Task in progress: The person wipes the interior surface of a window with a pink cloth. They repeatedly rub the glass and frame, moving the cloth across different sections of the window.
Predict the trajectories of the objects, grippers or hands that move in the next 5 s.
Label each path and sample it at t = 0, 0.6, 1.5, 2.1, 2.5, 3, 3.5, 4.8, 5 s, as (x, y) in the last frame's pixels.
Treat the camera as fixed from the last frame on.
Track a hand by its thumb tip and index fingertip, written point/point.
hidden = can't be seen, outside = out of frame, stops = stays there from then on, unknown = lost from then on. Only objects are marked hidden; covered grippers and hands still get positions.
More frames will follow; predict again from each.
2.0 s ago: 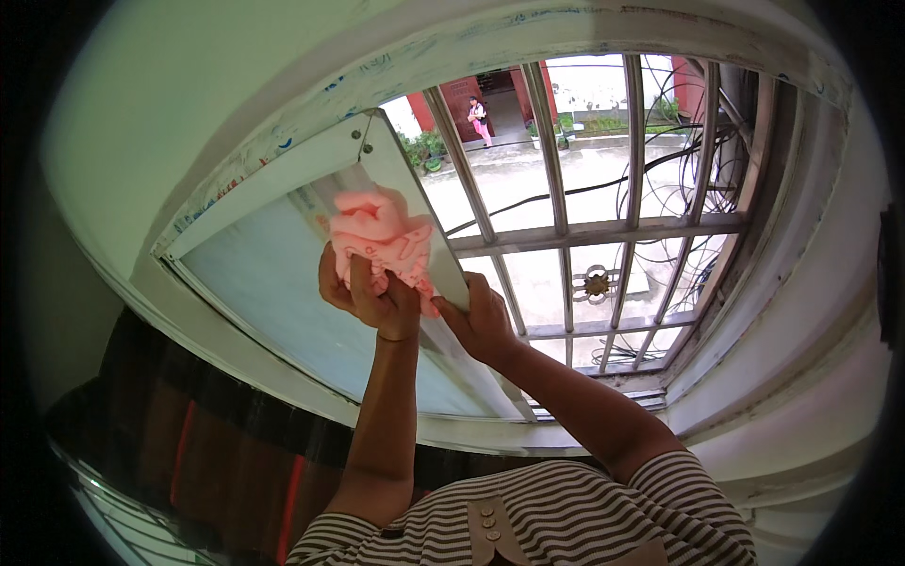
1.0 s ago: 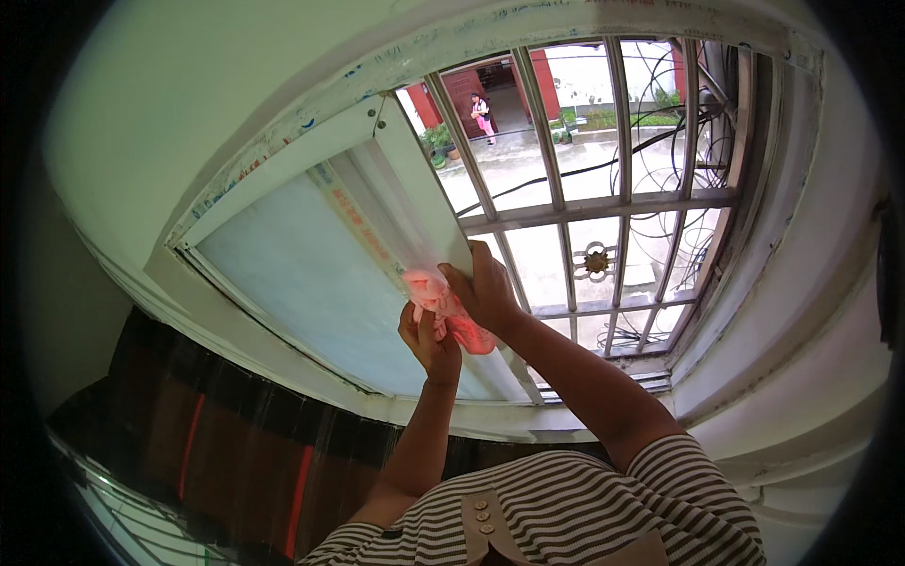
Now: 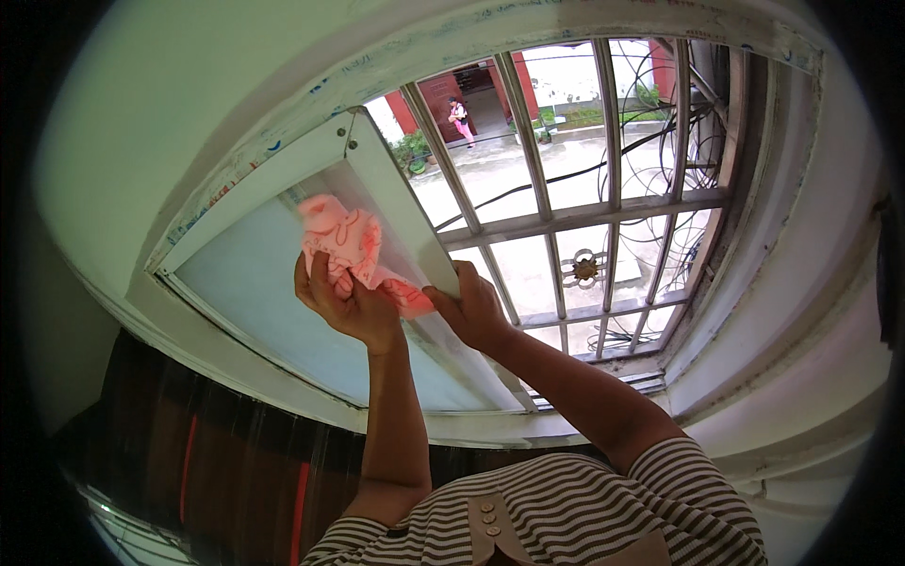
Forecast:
pink cloth: (348, 248) (368, 259) (363, 314) (365, 284) (384, 322) (413, 355) (350, 263) (440, 355) (402, 338)
left hand: (343, 269)/(324, 248) (363, 268)/(354, 258) (355, 328)/(335, 316) (364, 290)/(349, 284) (385, 320)/(360, 317) (404, 353)/(384, 348) (349, 280)/(316, 268) (438, 368)/(428, 351) (399, 355)/(382, 337)

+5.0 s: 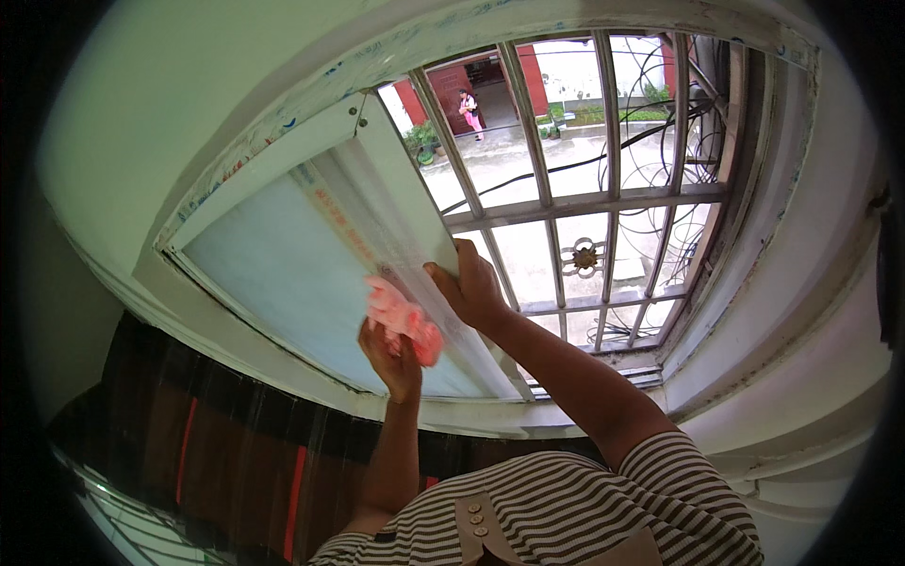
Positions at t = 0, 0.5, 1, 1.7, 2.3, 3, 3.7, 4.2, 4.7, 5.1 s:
pink cloth: (403, 317) (407, 281) (444, 322) (443, 336) (398, 281) (394, 252) (382, 218) (403, 257) (403, 263) (421, 294)
left hand: (399, 334)/(383, 315) (407, 294)/(394, 278) (441, 329)/(433, 313) (433, 347)/(428, 327) (400, 295)/(381, 276) (393, 270)/(368, 247) (393, 245)/(367, 220) (427, 279)/(394, 263) (437, 292)/(397, 272) (453, 316)/(418, 298)

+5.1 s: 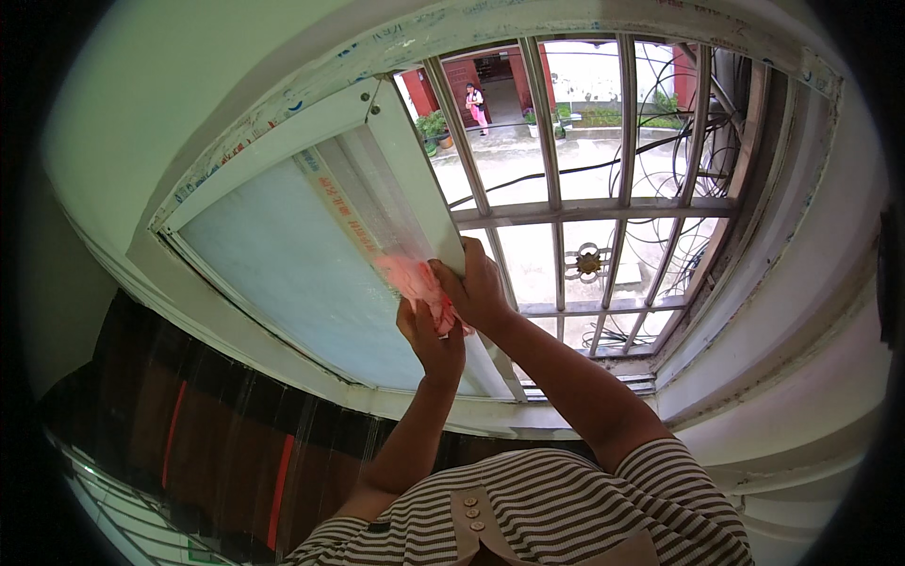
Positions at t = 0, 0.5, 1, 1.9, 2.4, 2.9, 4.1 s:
pink cloth: (421, 290) (461, 338) (467, 372) (415, 288) (462, 344) (472, 397) (386, 245)
left hand: (452, 314)/(417, 294) (462, 350)/(455, 336) (455, 377)/(461, 358) (415, 294)/(405, 278) (452, 346)/(451, 333) (467, 398)/(463, 387) (413, 271)/(391, 249)

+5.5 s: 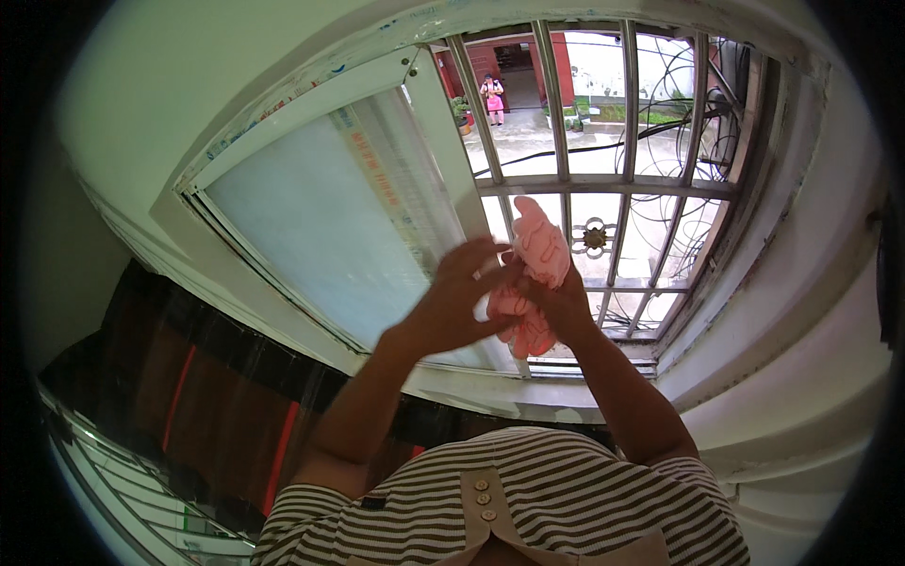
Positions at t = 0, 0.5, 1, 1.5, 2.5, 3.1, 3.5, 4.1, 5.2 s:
pink cloth: (532, 272) (475, 177) (489, 254) (518, 321) (504, 275) (529, 350) (557, 282) (510, 286) (497, 224)
left hand: (507, 318)/(519, 265) (454, 101)/(451, 98) (465, 102)/(451, 114) (464, 99)/(454, 107) (466, 101)/(459, 113) (459, 100)/(449, 107) (460, 89)/(454, 102) (453, 90)/(451, 100) (459, 99)/(451, 106)
right hand: (519, 281)/(529, 241) (467, 201)/(488, 162) (488, 275)/(500, 248) (518, 333)/(525, 321) (503, 286)/(509, 264) (521, 341)/(524, 342) (550, 264)/(555, 264) (507, 284)/(511, 280) (483, 238)/(498, 219)

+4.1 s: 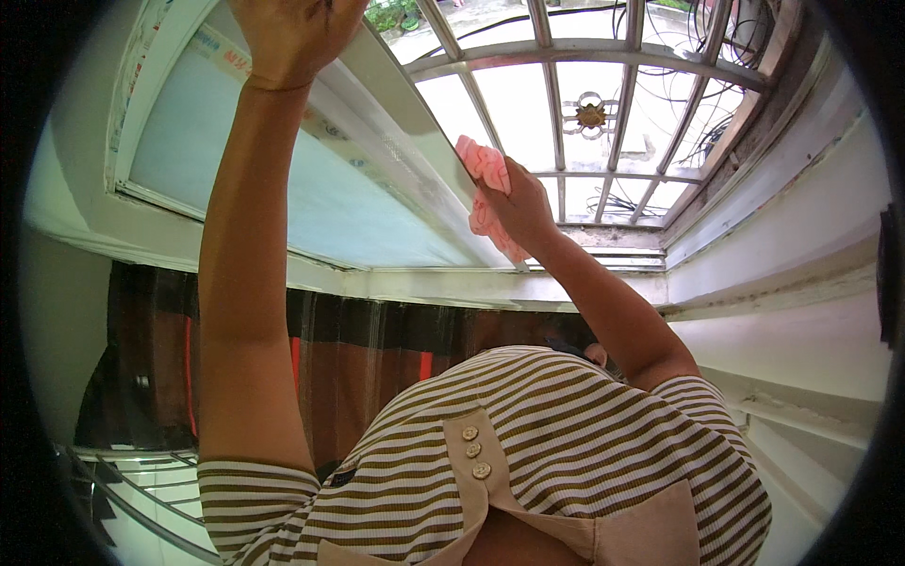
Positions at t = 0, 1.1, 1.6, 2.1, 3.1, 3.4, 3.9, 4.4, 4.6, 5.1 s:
pink cloth: (486, 184) (453, 112) (484, 175) (514, 115) (480, 172) (549, 257) (539, 231) (485, 187) (494, 201) (539, 233)
right hand: (483, 182)/(487, 175) (435, 135)/(454, 105) (473, 191)/(486, 170) (494, 124)/(507, 102) (473, 183)/(484, 166) (540, 232)/(535, 231) (557, 181)/(522, 196) (480, 198)/(482, 177) (492, 216)/(493, 198) (523, 217)/(530, 222)

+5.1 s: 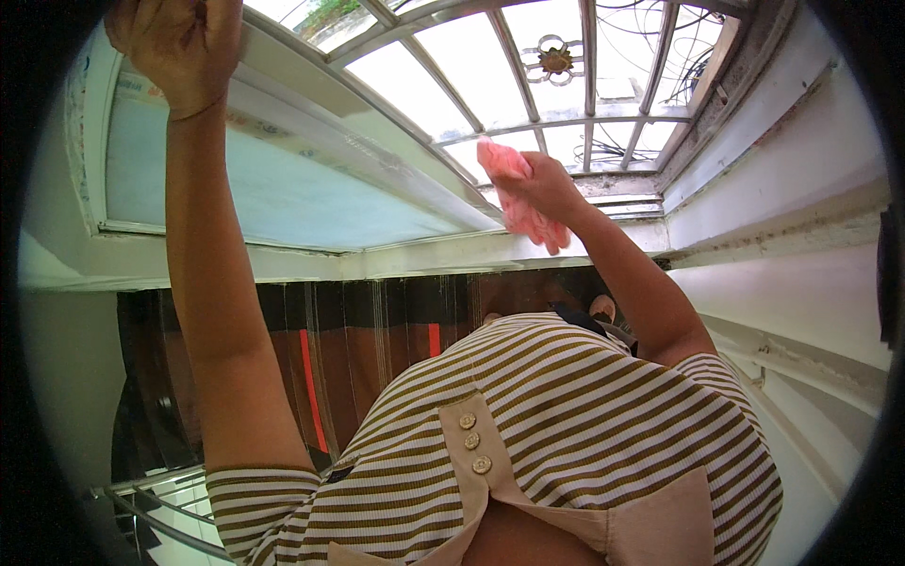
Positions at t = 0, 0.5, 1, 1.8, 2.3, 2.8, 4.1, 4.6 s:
pink cloth: (516, 191) (464, 164) (491, 162) (435, 146) (457, 165) (546, 245) (465, 167) (408, 113)
right hand: (495, 177)/(505, 180) (451, 171)/(460, 162) (474, 155)/(481, 153) (433, 163)/(434, 141) (458, 181)/(459, 160) (526, 240)/(539, 236) (456, 183)/(466, 160) (398, 138)/(407, 98)

